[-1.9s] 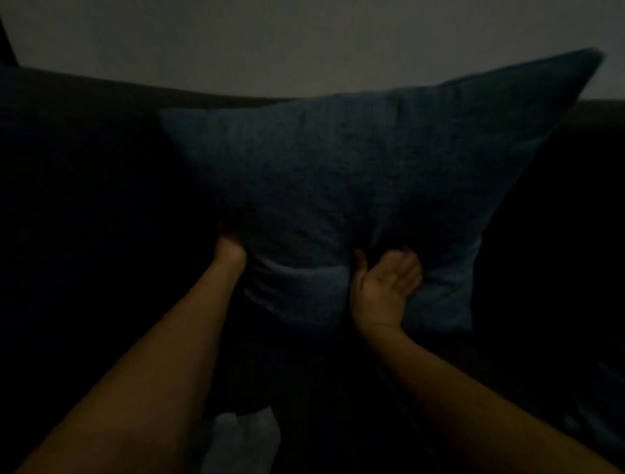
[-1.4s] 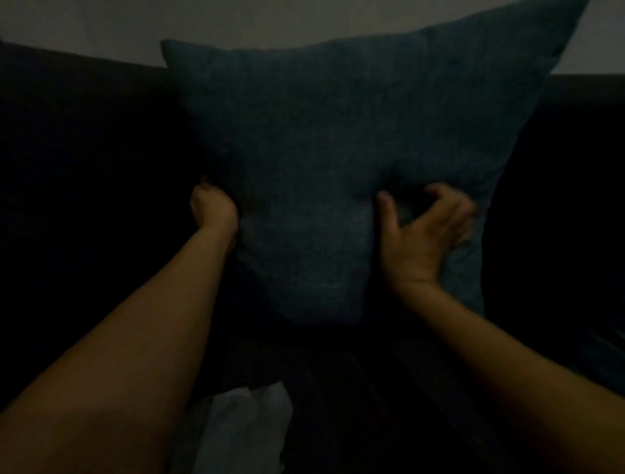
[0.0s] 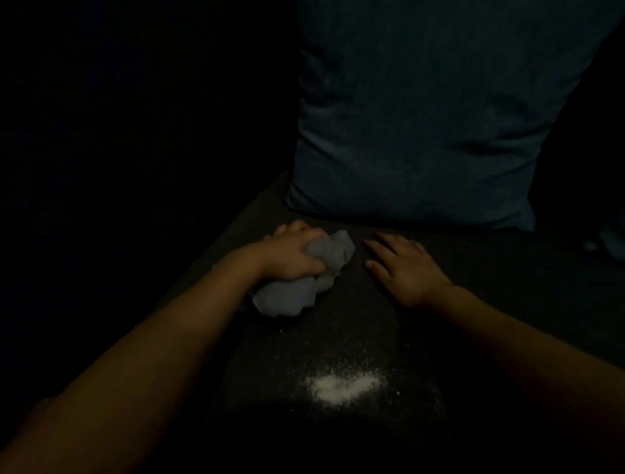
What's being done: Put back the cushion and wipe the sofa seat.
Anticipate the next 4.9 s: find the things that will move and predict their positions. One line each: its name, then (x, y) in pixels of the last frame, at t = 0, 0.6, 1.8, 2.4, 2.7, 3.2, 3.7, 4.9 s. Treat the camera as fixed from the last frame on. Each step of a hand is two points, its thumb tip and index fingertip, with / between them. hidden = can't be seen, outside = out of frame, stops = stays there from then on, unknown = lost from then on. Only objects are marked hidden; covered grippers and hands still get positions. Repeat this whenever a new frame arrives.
gray-blue cleaning cloth: (298, 279) (284, 272) (263, 245) (222, 291) (270, 238) (224, 409) (300, 247) (327, 251)
left hand: (323, 267)/(329, 240) (332, 259)/(318, 229) (286, 238)/(276, 233) (214, 303)/(220, 270) (289, 239)/(280, 220) outside/(252, 413) (317, 253)/(313, 255) (368, 248)/(357, 246)
right hand: (367, 261)/(365, 237) (368, 259)/(365, 234) (370, 261)/(366, 237) (337, 270)/(337, 243) (337, 265)/(336, 239) (338, 268)/(342, 242) (420, 269)/(419, 248) (435, 283)/(431, 256)

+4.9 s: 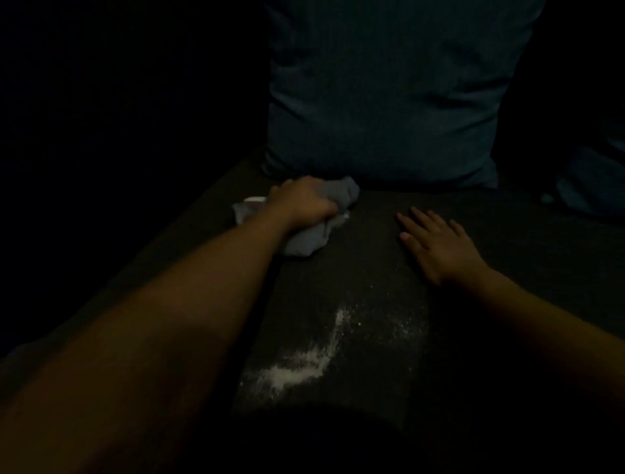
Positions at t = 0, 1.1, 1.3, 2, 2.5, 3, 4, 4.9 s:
gray-blue cleaning cloth: (305, 217) (310, 205) (306, 206) outside (265, 268) outside (294, 284) (390, 322)
left hand: (338, 201)/(329, 202) (336, 193)/(329, 188) (338, 194)/(325, 186) outside (304, 259)/(289, 227) outside (322, 268)/(277, 226) (417, 331)/(406, 256)
right hand: (402, 232)/(399, 210) (402, 233)/(407, 208) (403, 233)/(406, 208) (408, 248)/(417, 222) (421, 271)/(428, 245) (418, 287)/(424, 276) (465, 265)/(471, 245) (471, 258)/(454, 221)

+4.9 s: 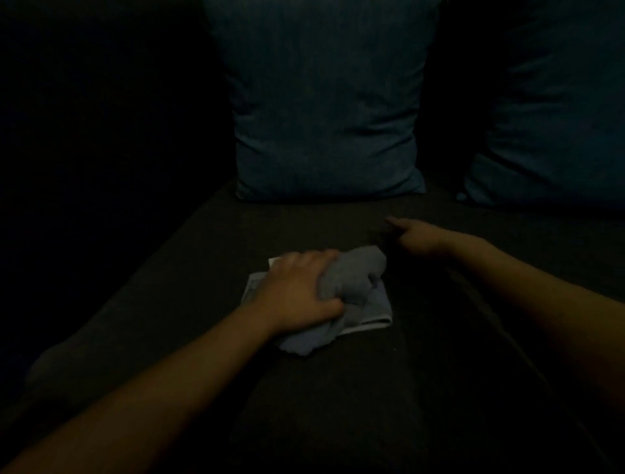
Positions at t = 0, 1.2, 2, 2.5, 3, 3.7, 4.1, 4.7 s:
gray-blue cleaning cloth: (327, 298) (315, 275) (333, 351) (347, 267) (397, 302) (383, 293) outside (418, 424)
left hand: (343, 301)/(338, 249) (322, 258)/(305, 250) (335, 354)/(322, 299) (348, 247)/(331, 234) (416, 309)/(403, 275) (420, 312)/(395, 266) outside/(461, 453) (431, 390)/(423, 351)
right hand: (392, 247)/(381, 221) (342, 269)/(345, 257) (379, 358)/(365, 332) (506, 282)/(509, 254) (569, 306)/(575, 285) (575, 312)/(581, 287) (573, 312)/(581, 288) (573, 304)/(570, 290)

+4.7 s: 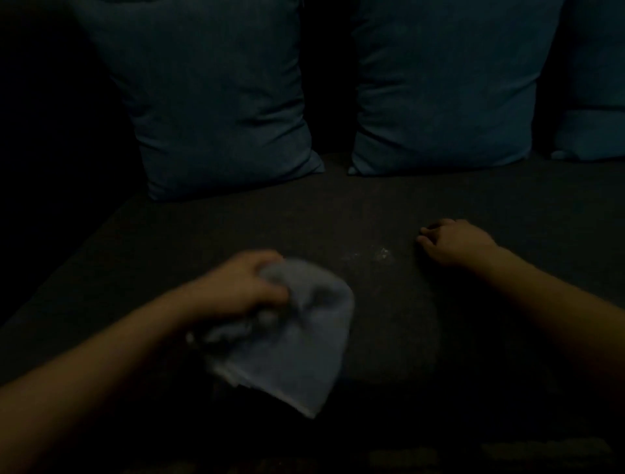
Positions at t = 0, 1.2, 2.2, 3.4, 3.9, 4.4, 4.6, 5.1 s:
gray-blue cleaning cloth: (288, 332) (329, 220) (252, 249) (308, 216) (402, 276) (389, 274) (396, 332) (345, 379)
left hand: (290, 303)/(294, 282) (344, 212)/(337, 185) (276, 238)/(243, 213) (335, 207)/(311, 190) (428, 299)/(437, 256) (411, 286)/(417, 250) (404, 346)/(419, 315) (365, 413)/(380, 363)
right hand: (419, 235)/(422, 227) (437, 234)/(441, 217) (379, 224)/(386, 207) (454, 222)/(463, 213) (461, 224)/(465, 211) (461, 224)/(464, 212) (457, 228)/(458, 209) (404, 248)/(406, 228)

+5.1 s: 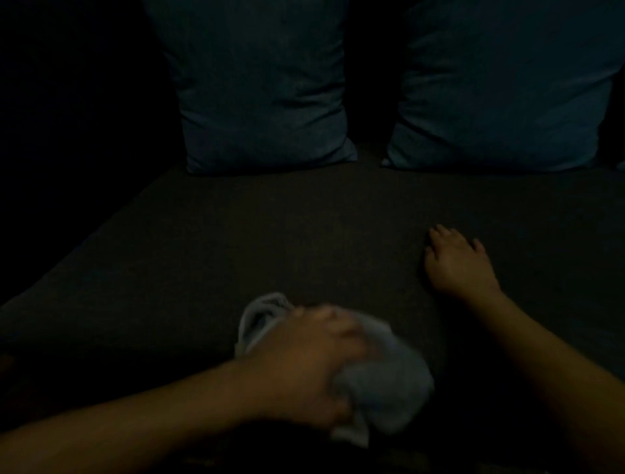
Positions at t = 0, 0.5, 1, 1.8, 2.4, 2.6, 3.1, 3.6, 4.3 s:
gray-blue cleaning cloth: (342, 366) (291, 288) (211, 279) (114, 267) (107, 250) (194, 300) (187, 259) (260, 327) (307, 221)
left hand: (357, 403)/(381, 357) (319, 288)/(310, 256) (245, 290)/(235, 258) (128, 272)/(141, 246) (144, 242)/(127, 217) (228, 308)/(227, 272) (212, 274)/(193, 223) (259, 327)/(281, 292) (316, 213)/(316, 187)
right hand: (427, 246)/(432, 227) (427, 245)/(433, 227) (348, 244)/(351, 223) (250, 240)/(259, 222) (264, 242)/(267, 223) (283, 232)/(284, 218) (294, 226)/(298, 216) (362, 234)/(366, 216) (405, 218)/(408, 214)

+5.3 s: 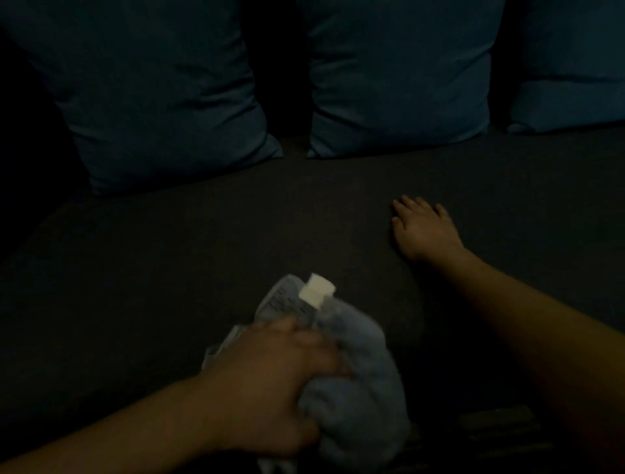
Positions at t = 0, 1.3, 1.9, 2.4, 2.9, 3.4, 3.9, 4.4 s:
gray-blue cleaning cloth: (327, 376) (172, 214) hidden hidden hidden hidden hidden hidden
left hand: (331, 417)/(357, 371) (146, 207)/(158, 183) unknown
right hand: (393, 216)/(396, 198) (193, 215)/(200, 179) unknown

